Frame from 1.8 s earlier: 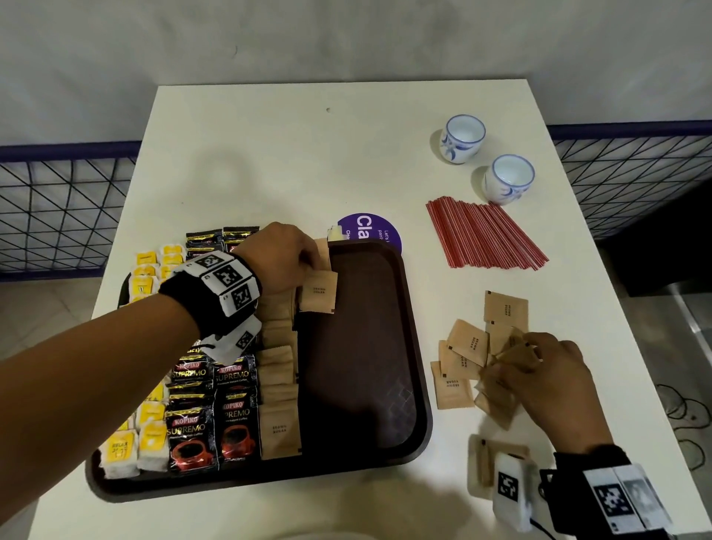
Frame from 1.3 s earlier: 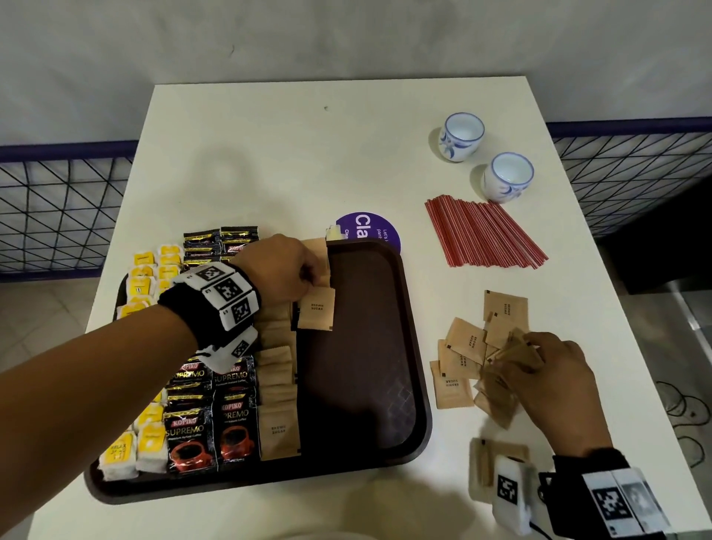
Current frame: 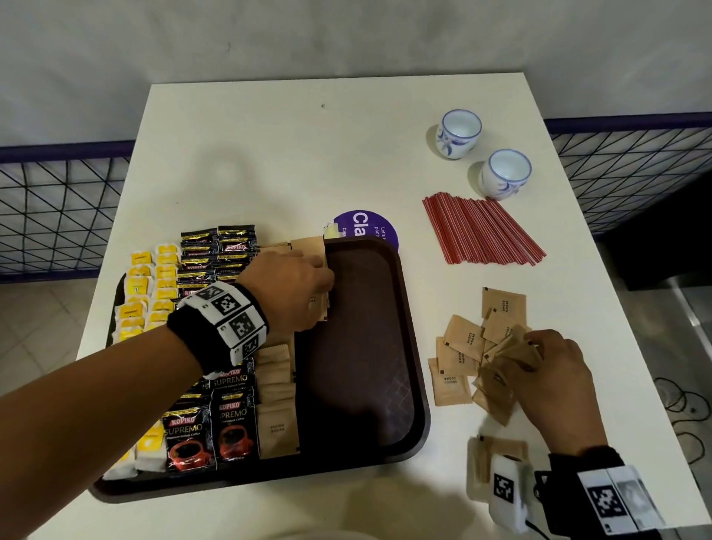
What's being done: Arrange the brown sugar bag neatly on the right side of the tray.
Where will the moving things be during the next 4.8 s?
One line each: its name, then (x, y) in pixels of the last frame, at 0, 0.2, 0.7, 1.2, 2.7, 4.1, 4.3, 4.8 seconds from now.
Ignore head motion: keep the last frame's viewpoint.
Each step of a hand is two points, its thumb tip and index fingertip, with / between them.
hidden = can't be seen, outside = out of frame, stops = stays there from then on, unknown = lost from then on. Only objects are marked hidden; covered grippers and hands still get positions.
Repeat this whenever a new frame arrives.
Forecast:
brown sugar packet: (322, 305) (322, 305) (323, 302) (323, 307) (323, 302) (308, 290) (308, 290) hidden
brown sugar packet: (513, 351) (513, 350) (514, 349) (514, 349) (514, 354) (392, 308) (395, 308) (396, 314)
left hand: (323, 305)/(328, 289) (329, 299)/(336, 289) (326, 309)/(338, 282) (321, 310)/(327, 287) (314, 309)/(331, 273) (378, 301)/(402, 281) (384, 312)/(396, 297) (397, 310)/(391, 303)
right hand: (506, 362)/(523, 342) (507, 362)/(524, 341) (524, 360)/(527, 338) (521, 360)/(524, 339) (529, 351)/(525, 345) (400, 325)/(398, 311) (405, 308)/(401, 306) (406, 311)/(399, 301)

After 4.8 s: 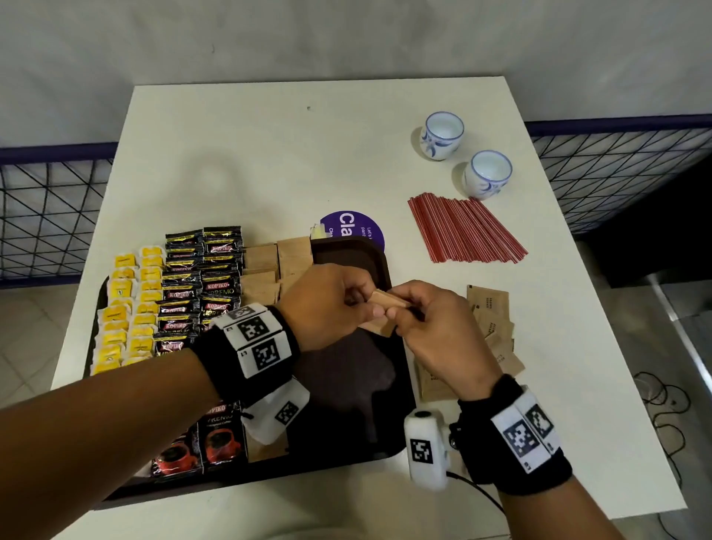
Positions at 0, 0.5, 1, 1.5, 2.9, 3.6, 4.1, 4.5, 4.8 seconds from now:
brown sugar packet: (382, 312) (300, 311) (305, 314) (302, 316) hidden hidden hidden hidden hidden
brown sugar packet: hidden (493, 354) (497, 356) (497, 358) (496, 361) (423, 346) (352, 329) (300, 320) (299, 322)
left hand: (382, 308)/(376, 301) (295, 293)/(308, 291) (296, 293)/(301, 297) (303, 294)/(292, 280) (309, 332)/(319, 294) (420, 330)/(432, 301) (351, 307)/(371, 303) (292, 297)/(305, 297) (295, 298)/(307, 295)
right hand: (392, 309)/(384, 299) (498, 362)/(507, 343) (496, 365)/(506, 354) (489, 371)/(506, 352) (486, 372)/(504, 352) (430, 357)/(431, 327) (464, 329)/(472, 318) (482, 363)/(501, 322) (479, 363)/(499, 322)

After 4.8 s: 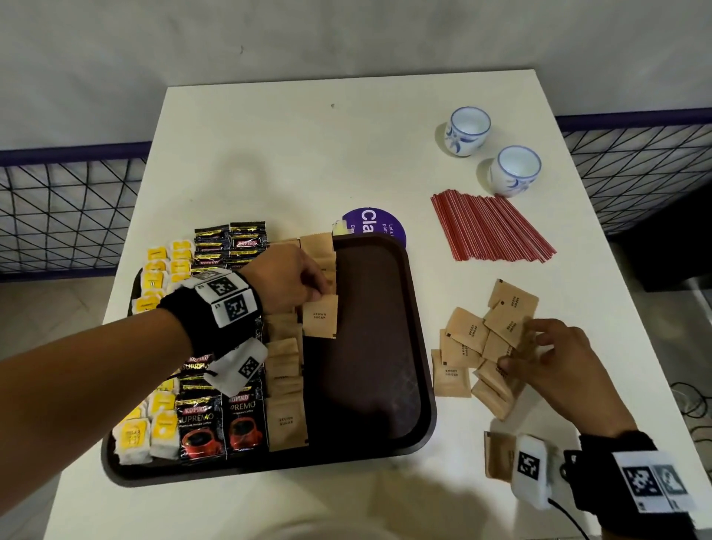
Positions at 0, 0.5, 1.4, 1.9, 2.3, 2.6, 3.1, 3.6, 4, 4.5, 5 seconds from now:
brown sugar packet: (507, 323) (500, 329) (475, 334) (490, 327) (356, 282) (321, 322) (321, 331) (320, 335) (319, 339) hidden hidden
brown sugar packet: hidden hidden (506, 342) (514, 338) (511, 334) (498, 331) (448, 341) (406, 343) (353, 325) (330, 343) (319, 342)
left hand: (317, 292)/(328, 290) (310, 287)/(327, 290) (443, 315)/(454, 296) (474, 315)/(505, 307) (349, 268)/(354, 271) (314, 299)/(323, 301) (322, 308)/(329, 308) (415, 327)/(418, 316) (347, 307)/(350, 306) (327, 327)/(330, 326) (314, 319)/(324, 321)
right hand: (502, 364)/(524, 323) (501, 367)/(518, 333) (520, 351)/(516, 328) (524, 333)/(525, 331) (530, 337)/(530, 335) (520, 329)/(520, 326) (463, 338)/(463, 330) (415, 332)/(418, 325) (474, 336)/(478, 332) (503, 354)/(529, 326) (507, 357)/(530, 332)

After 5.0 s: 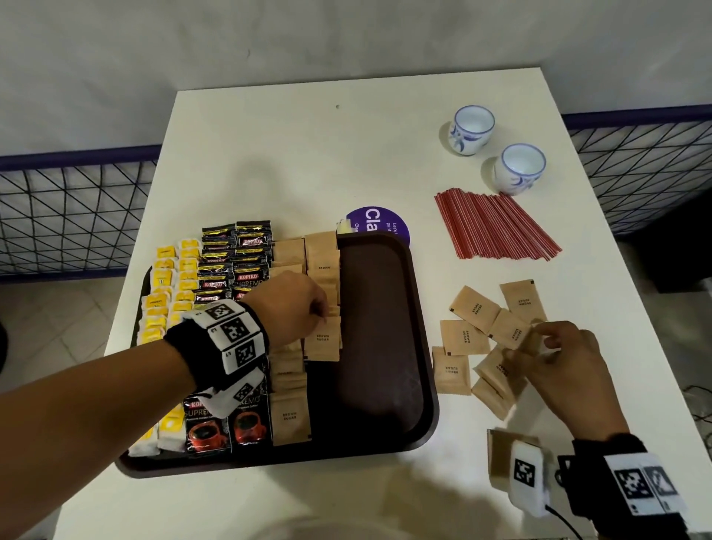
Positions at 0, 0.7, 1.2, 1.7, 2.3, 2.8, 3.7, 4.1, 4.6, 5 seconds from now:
left hand: (318, 316)/(327, 318) (336, 363)/(357, 334) (336, 363)/(349, 345) (331, 350)/(347, 333) (328, 324)/(312, 298) (335, 342)/(319, 303) (338, 355)/(321, 320) (344, 343)/(333, 305) (355, 340)/(347, 299) (400, 329)/(400, 304)
right hand: (511, 355)/(535, 330) (513, 354)/(538, 331) (511, 353)/(537, 332) (512, 354)/(536, 332) (515, 352)/(545, 332) (513, 352)/(542, 332) (515, 351)/(544, 331) (517, 350)/(550, 324) (513, 351)/(529, 319) (532, 336)/(537, 327)

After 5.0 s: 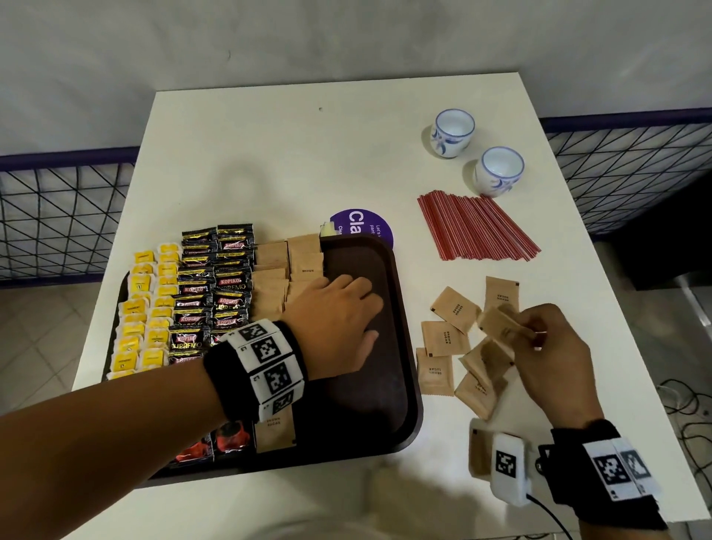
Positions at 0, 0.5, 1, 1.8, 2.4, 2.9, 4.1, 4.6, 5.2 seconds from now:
brown sugar packet: (502, 327) (389, 338) (311, 344) (302, 351) (302, 351) hidden hidden hidden hidden
brown sugar packet: (502, 295) (502, 295) (501, 296) (474, 301) (320, 345) (308, 361) hidden hidden hidden
brown sugar packet: (455, 308) (455, 308) (455, 308) (454, 307) (454, 306) (454, 298) (311, 369) (308, 379) (307, 386)
left hand: (383, 332)/(383, 306) (390, 332)/(406, 309) (302, 326)/(311, 323) (371, 310)/(370, 299) (312, 325)/(324, 323) (304, 333)/(318, 334) (309, 352)/(321, 351) (306, 352)/(312, 352) (307, 345)/(313, 344)
right hand: (513, 335)/(517, 327) (451, 319)/(455, 299) (497, 317)/(506, 271) (482, 305)/(482, 286) (453, 319)/(472, 290) (462, 306)/(468, 292) (487, 359)/(521, 336) (486, 365)/(508, 349) (478, 370)/(503, 334)

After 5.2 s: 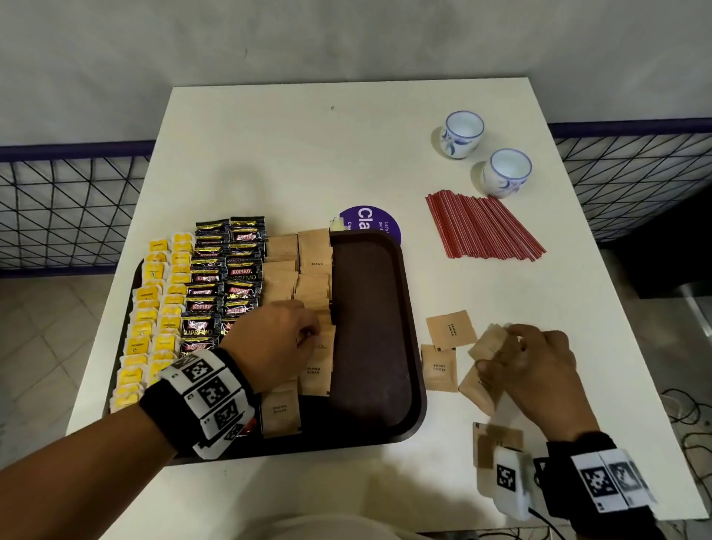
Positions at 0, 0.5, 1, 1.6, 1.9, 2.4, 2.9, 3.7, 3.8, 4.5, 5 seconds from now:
brown sugar packet: (316, 372) (315, 345) (315, 345) (315, 345) (315, 345) (315, 345) (315, 345) hidden hidden hidden hidden
brown sugar packet: (492, 344) (473, 333) (350, 342) (314, 398) (313, 394) (314, 383) (314, 378) (319, 377) (319, 377) (319, 377) hidden
brown sugar packet: (451, 330) (451, 330) (451, 330) (441, 324) (439, 324) (441, 326) (446, 318) (393, 336) (389, 339) (316, 401) (318, 417)
left hand: (316, 335)/(321, 335) (379, 331)/(379, 324) (339, 326)/(350, 322) (308, 374)/(316, 375) (312, 364)/(317, 368) (311, 358)/(316, 359) (309, 355)/(315, 355) (387, 329)/(388, 304) (384, 332)/(383, 305) (316, 381)/(317, 383) (312, 426)/(336, 406)
right hand: (482, 365)/(507, 331) (473, 342)/(483, 336) (453, 326)/(457, 319) (460, 332)/(459, 303) (454, 335)/(437, 298) (450, 337)/(443, 304) (455, 322)/(449, 314) (399, 341)/(395, 303) (397, 343)/(394, 301) (486, 361)/(490, 352) (492, 367)/(496, 360)

